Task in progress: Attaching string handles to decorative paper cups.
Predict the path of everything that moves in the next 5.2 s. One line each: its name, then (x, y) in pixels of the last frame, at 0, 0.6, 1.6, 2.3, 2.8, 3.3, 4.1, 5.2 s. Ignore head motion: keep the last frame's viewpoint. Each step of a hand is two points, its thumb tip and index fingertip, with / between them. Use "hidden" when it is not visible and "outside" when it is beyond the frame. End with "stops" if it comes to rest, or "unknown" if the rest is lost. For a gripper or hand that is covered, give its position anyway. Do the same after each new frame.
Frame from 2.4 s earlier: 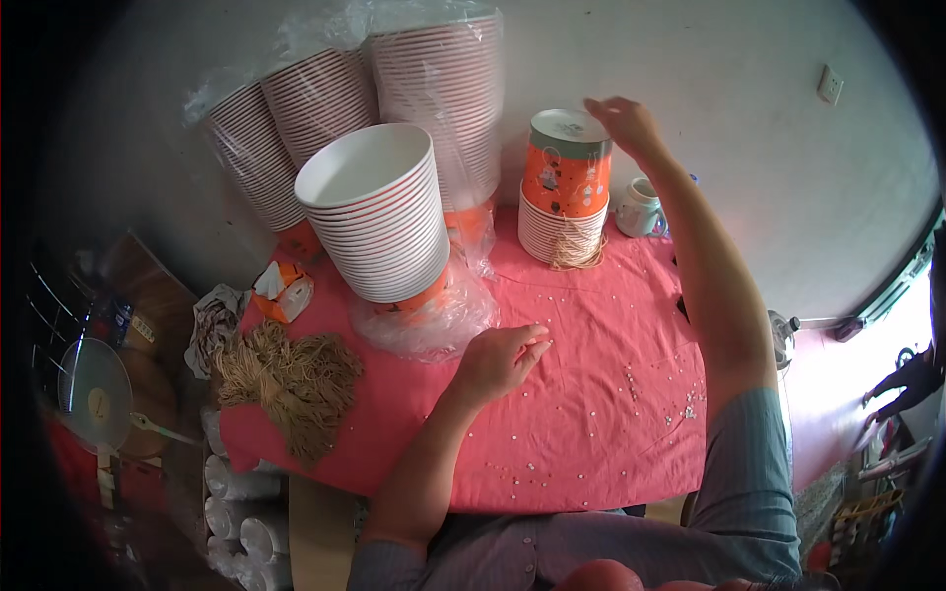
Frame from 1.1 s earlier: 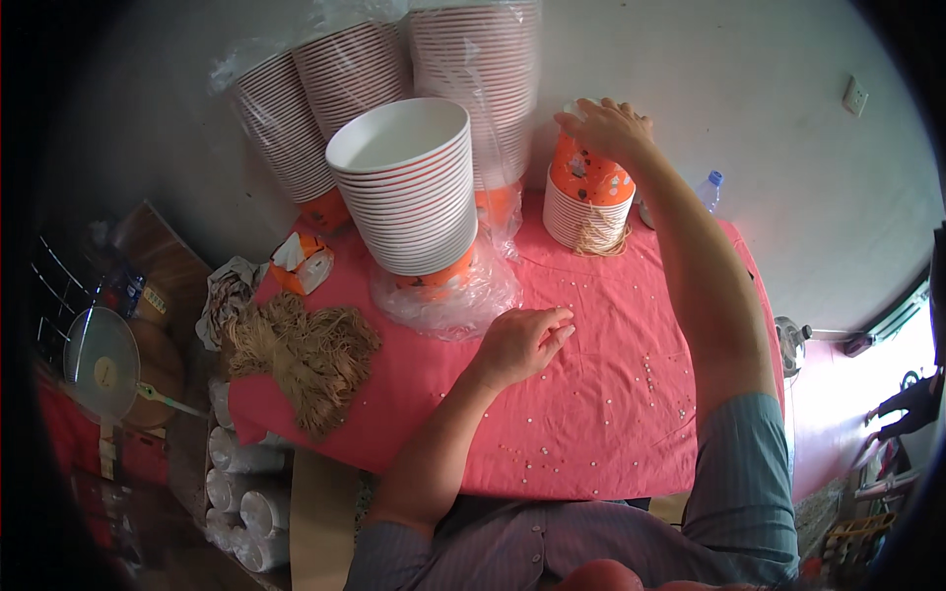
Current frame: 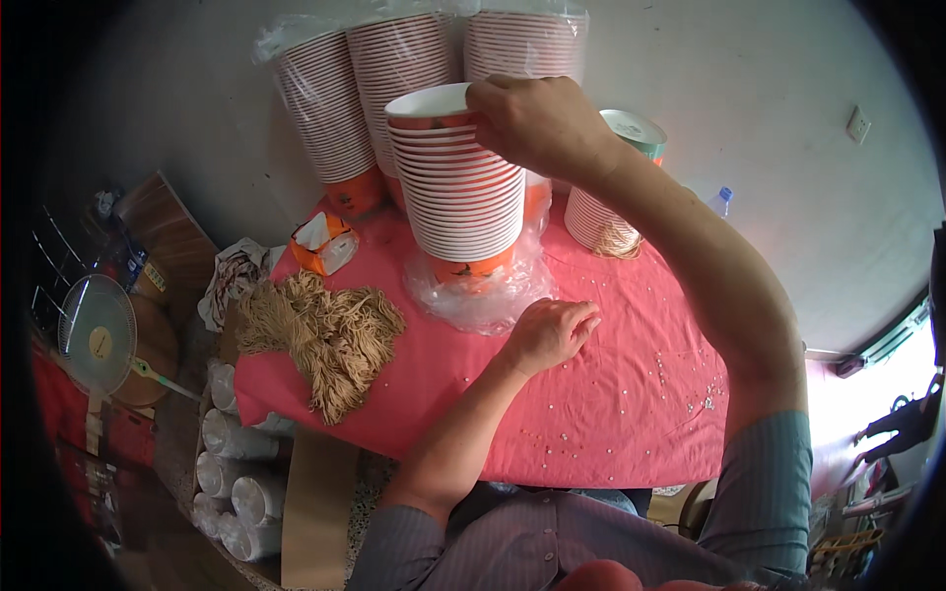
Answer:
orange paper cup: (440, 112) (570, 62) (599, 328) (613, 322) (711, 346) (711, 346) (711, 346) (623, 336)
piece of twine string: hidden hidden hidden (385, 292) (523, 303) (618, 347) (624, 328) (664, 299)
left hand: (598, 321)/(592, 314) (515, 261)/(512, 244) (365, 297)/(367, 283) (371, 292)/(370, 289) (501, 315)/(498, 308) (608, 376)/(615, 365) (623, 376)/(626, 363) (546, 370)/(549, 346)
right hand: (482, 118)/(486, 107) (678, 42)/(683, 26) (650, 325)/(642, 309) (603, 358)/(600, 355) (607, 366)/(593, 372) (626, 314)/(610, 329) (655, 284)/(640, 292) (693, 267)/(680, 266)

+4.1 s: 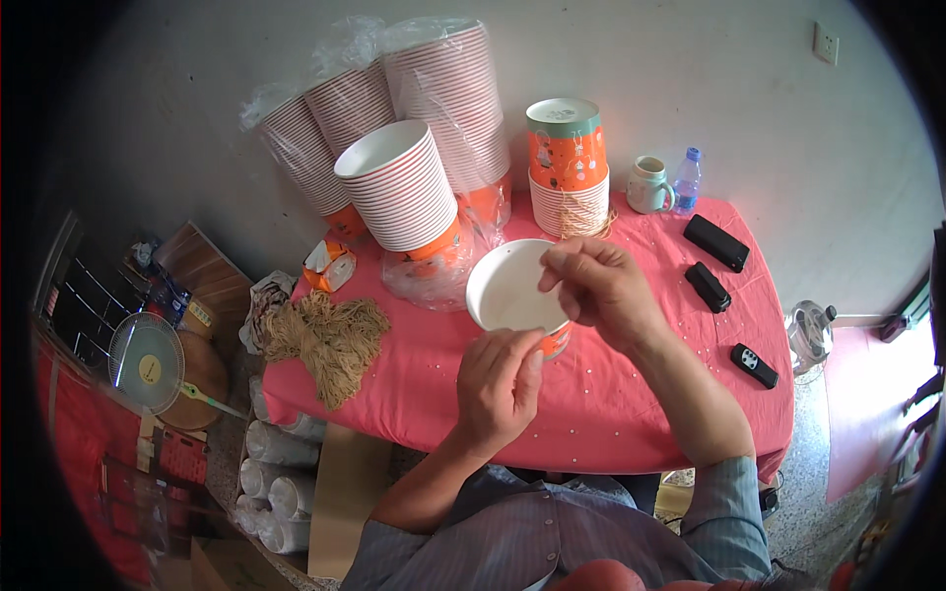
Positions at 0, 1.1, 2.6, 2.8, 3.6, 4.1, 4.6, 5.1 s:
orange paper cup: (520, 295) (518, 305) (500, 305) (502, 306) (491, 305) (500, 310) stops
piece of twine string: (532, 300) (583, 269) (527, 303) (528, 302) (555, 354) (558, 348) (562, 348) (540, 309)
left hand: (543, 348)/(538, 334) (482, 349)/(483, 326) (508, 330)/(503, 324) (513, 330)/(509, 323) (527, 303)/(528, 294) (497, 273)/(494, 275) (520, 302)/(522, 293) (530, 303)/(529, 295)
right hand: (559, 253)/(548, 264) (609, 230)/(601, 232) (543, 304)/(539, 299) (544, 304)/(540, 299) (545, 305)/(545, 298) (560, 299)/(555, 294) (559, 301)/(557, 298) (552, 305)/(544, 301)

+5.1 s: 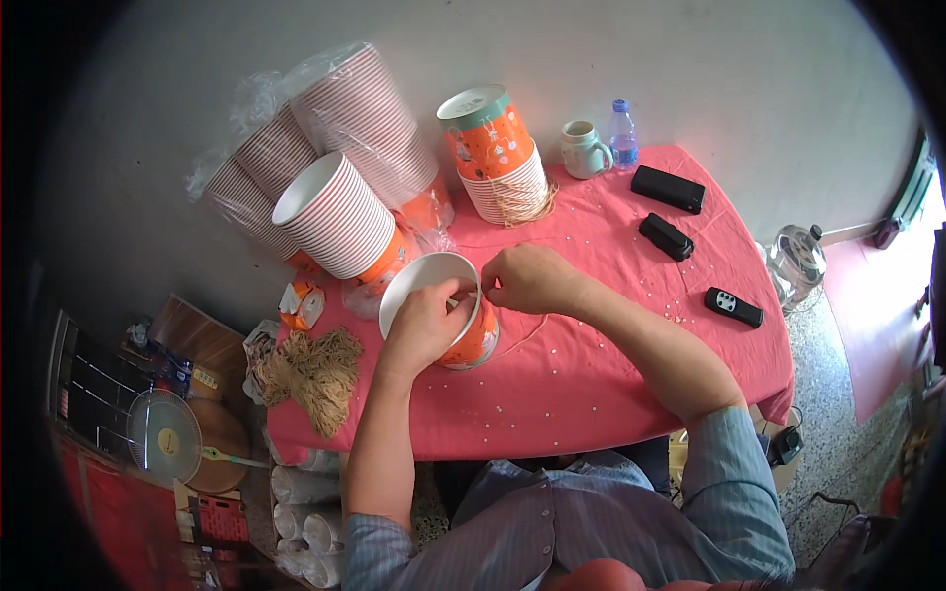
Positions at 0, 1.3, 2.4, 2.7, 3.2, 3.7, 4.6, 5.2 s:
piece of twine string: (488, 301) (465, 289) (488, 267) (507, 290) (488, 242) (491, 263) (494, 260) (490, 280)
left hand: (473, 299)/(474, 290) (425, 273)/(423, 271) (480, 264)/(489, 268) (469, 258)/(473, 264) (473, 248)/(477, 254) (486, 255)/(492, 260) (494, 270)/(497, 277) (467, 256)/(465, 272)
right hand: (499, 294)/(492, 292) (504, 284)/(498, 273) (479, 231)/(479, 254) (505, 231)/(509, 240) (512, 284)/(512, 285) (494, 257)/(494, 257) (496, 235)/(492, 236) (499, 256)/(500, 251)

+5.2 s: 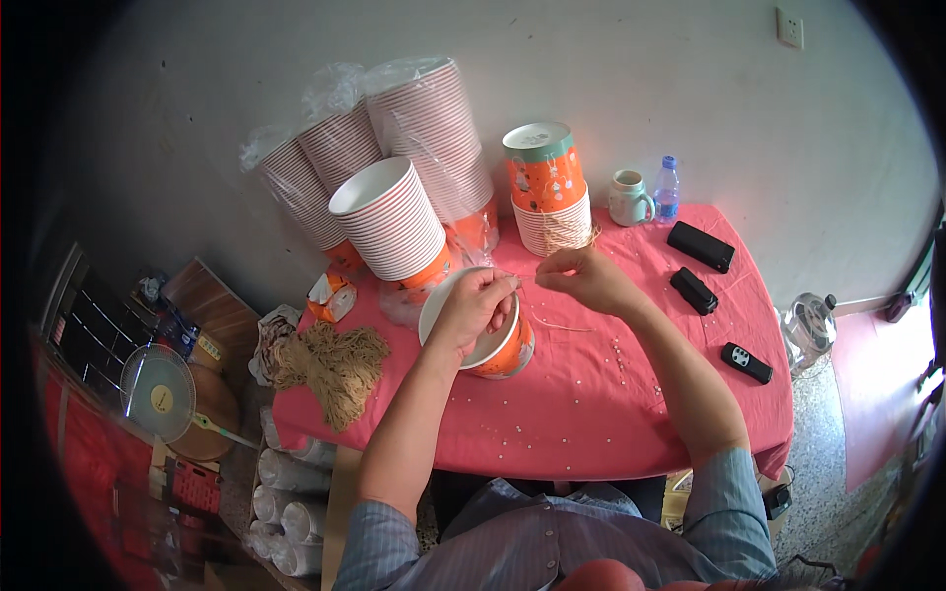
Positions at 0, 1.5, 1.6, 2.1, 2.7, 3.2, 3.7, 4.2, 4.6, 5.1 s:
left hand: (515, 280)/(511, 295) (514, 301)/(525, 302) (517, 301)/(525, 304) (508, 295)/(513, 302) (503, 301)/(513, 310) (505, 300)/(515, 314) (508, 304)/(518, 318) (506, 304)/(518, 315) (507, 298)/(518, 313) (505, 290)/(513, 300)
right hand: (544, 285)/(544, 281) (525, 293)/(517, 287) (524, 292)/(518, 287) (526, 301)/(520, 297) (530, 296)/(524, 290) (526, 294)/(524, 287) (526, 296)/(526, 292) (530, 304)/(523, 298) stops

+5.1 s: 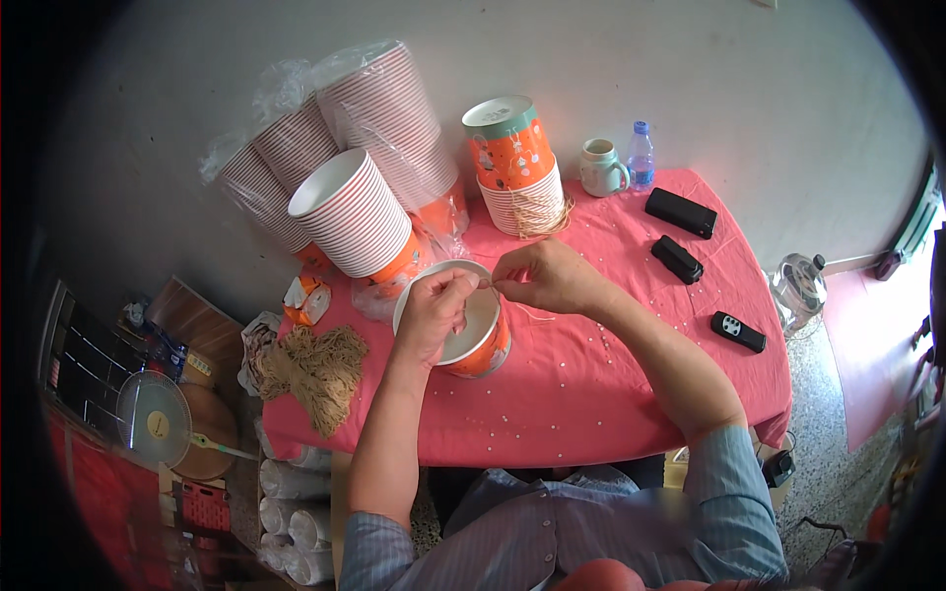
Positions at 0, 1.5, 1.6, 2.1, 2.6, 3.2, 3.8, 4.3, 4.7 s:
orange paper cup: (460, 324) (460, 324) (460, 324) (439, 312) (434, 309) (433, 309) (433, 310) (441, 318) (447, 315)
piece of twine string: (489, 287) (501, 265) (501, 260) (528, 237) (541, 238) (571, 209) (587, 223) (574, 256) (518, 302)
left hand: (474, 277)/(485, 286) (501, 274)/(498, 266) (499, 280)/(494, 272) (495, 300)/(491, 298) (490, 294)/(490, 292) (492, 302)/(485, 297) (491, 300)/(484, 297) (456, 294)/(454, 277) (391, 317)/(394, 313)
right hand: (506, 288)/(501, 282) (511, 260)/(510, 259) (517, 248)/(519, 250) (570, 172)/(565, 182) (652, 159)/(617, 151) (672, 132)/(651, 117) (708, 117)/(689, 103) (649, 138)/(634, 134) (532, 220)/(530, 216)

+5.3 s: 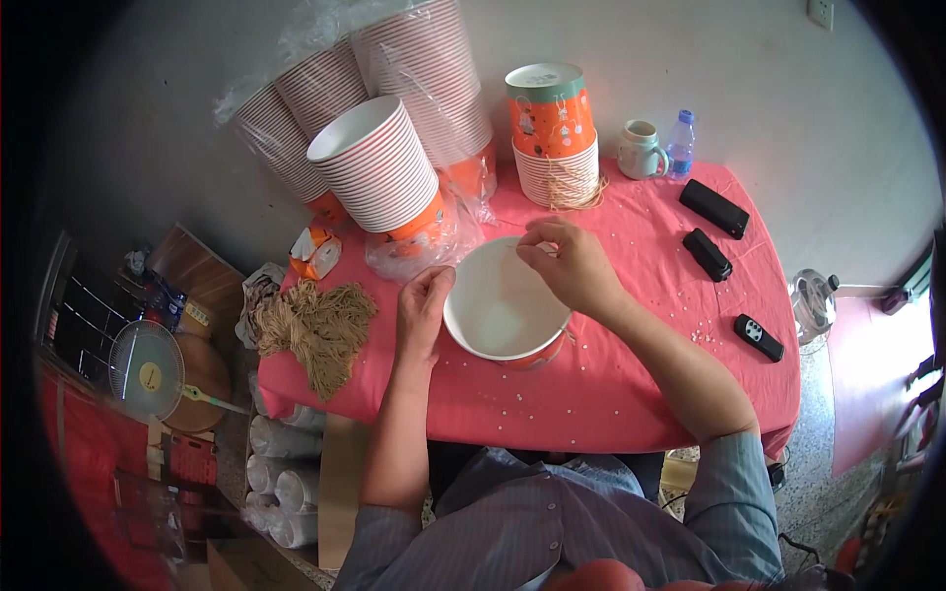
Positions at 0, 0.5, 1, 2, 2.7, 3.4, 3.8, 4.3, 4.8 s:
orange paper cup: (508, 301) (508, 304) (504, 305) (505, 307) (504, 310) (505, 312) (524, 317) (546, 326) (555, 325)
piece of twine string: (563, 328) (570, 331) (561, 330) (569, 332) (511, 249) (522, 250) (590, 328) (495, 312) (501, 317)
left hand: (448, 271)/(461, 277) (444, 279)/(459, 281) (459, 274)/(461, 279) (455, 276)/(454, 283) (458, 285)/(458, 284) (456, 284)/(457, 285) (460, 305)/(465, 301) (475, 337)/(482, 313) (488, 345)/(489, 316)
right hand: (526, 247)/(526, 239) (524, 246)/(521, 252) (525, 247)/(524, 249) (522, 251)/(519, 248) (524, 255)/(522, 252) (525, 257)/(523, 255) (533, 259)/(534, 255) (517, 318)/(520, 313) (520, 322)/(522, 317)

